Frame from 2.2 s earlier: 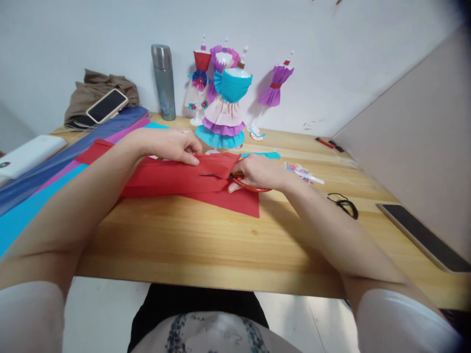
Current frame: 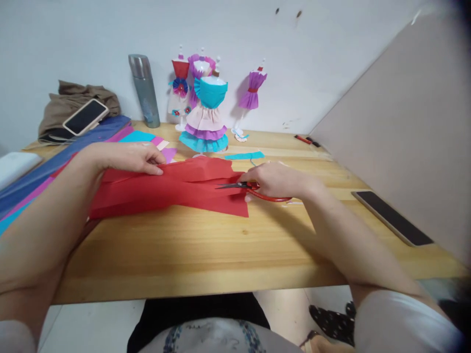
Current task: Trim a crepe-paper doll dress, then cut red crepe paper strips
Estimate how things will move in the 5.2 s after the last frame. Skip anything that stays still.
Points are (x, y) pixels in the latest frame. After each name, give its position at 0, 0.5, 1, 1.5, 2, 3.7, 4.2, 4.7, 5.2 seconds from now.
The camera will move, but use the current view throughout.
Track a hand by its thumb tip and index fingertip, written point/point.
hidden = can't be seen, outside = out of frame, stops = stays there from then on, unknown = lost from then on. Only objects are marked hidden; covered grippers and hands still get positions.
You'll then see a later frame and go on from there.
red-handled scissors: (252, 187) (226, 183) (222, 179) (220, 177) hidden (210, 177) (205, 179) stops
red crepe paper sheet: (169, 189) (168, 186) (166, 184) (164, 184) (164, 184) (162, 185) stops
left hand: (165, 174)/(151, 177) (167, 169)/(154, 174) (168, 166)/(166, 170) (168, 165)/(168, 170) (168, 165)/(168, 169) (167, 164)/(166, 168) (169, 165)/(168, 170) (151, 173)/(139, 172) (151, 164)/(133, 168)
right hand: (244, 197)/(243, 191) (219, 195)/(224, 188) (214, 192)/(220, 186) (212, 192)/(217, 184) unknown

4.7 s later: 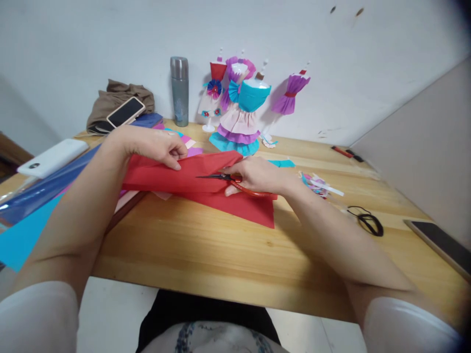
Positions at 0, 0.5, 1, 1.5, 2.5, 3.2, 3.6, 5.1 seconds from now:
red-handled scissors: (233, 179) (232, 180) (232, 180) (226, 183) (222, 182) (222, 181) (228, 185) (246, 199)
left hand: (182, 169)/(170, 167) (183, 160)/(166, 162) (184, 159)/(167, 163) (185, 158)/(172, 162) (183, 158)/(170, 163) (183, 159)/(169, 163) (183, 160)/(168, 163) (186, 141)/(181, 149)
right hand: (221, 193)/(222, 182) (222, 193)/(227, 186) (222, 193)/(219, 180) (215, 196)/(213, 183) (210, 196)/(218, 189) (211, 195)/(219, 188) (219, 202)/(217, 186) (236, 215)/(220, 193)

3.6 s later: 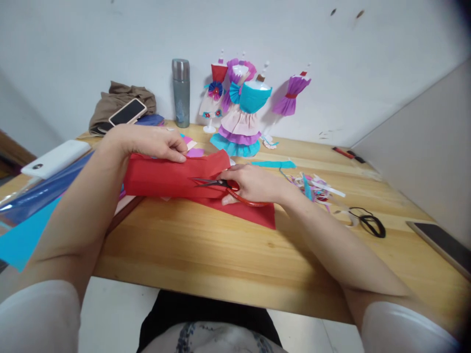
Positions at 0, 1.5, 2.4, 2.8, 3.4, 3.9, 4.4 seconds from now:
red-handled scissors: (229, 186) (248, 200) (234, 169) (222, 165) (220, 165) stops
red crepe paper sheet: (187, 182) (192, 174) (191, 174) stops
left hand: (185, 161)/(170, 164) (188, 142)/(182, 150) (190, 137)/(186, 145) (191, 136)/(193, 141) (190, 134)/(191, 140) stops
right hand: (220, 203)/(218, 187) (238, 216)/(221, 193) (221, 179)/(224, 167) (209, 172)/(217, 163) (207, 173)/(214, 163) (203, 171)/(212, 166) (203, 169)/(212, 165)

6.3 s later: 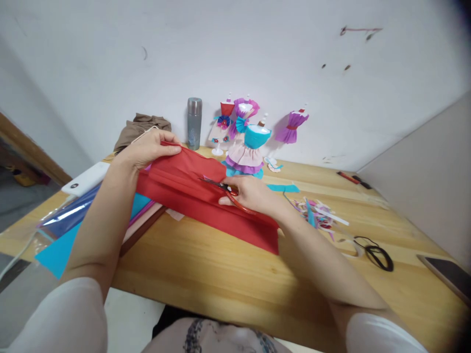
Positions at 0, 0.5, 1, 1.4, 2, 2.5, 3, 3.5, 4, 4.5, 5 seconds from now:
red-handled scissors: (230, 190) (229, 189) (232, 188) (231, 186) (231, 187) (232, 190) (228, 189) (227, 190) (228, 190) (222, 187) (220, 187)
left hand: (183, 150)/(181, 153) (185, 151)/(181, 152) (182, 147)/(179, 148) (183, 148)/(181, 150) (185, 151)/(182, 153) (190, 153)/(186, 155) (193, 157)/(190, 157) (191, 157)/(188, 157) (188, 163)/(191, 157) (188, 164)/(195, 155) (190, 163)/(197, 153)
right hand: (217, 201)/(221, 192) (212, 200)/(221, 193) (213, 200)/(221, 194) (218, 199)/(225, 197) (218, 202)/(228, 198) (221, 202)/(229, 199) (215, 201)/(225, 199) (212, 201)/(222, 198) (214, 201)/(224, 199) (206, 194)/(216, 196) (205, 191)/(218, 196)

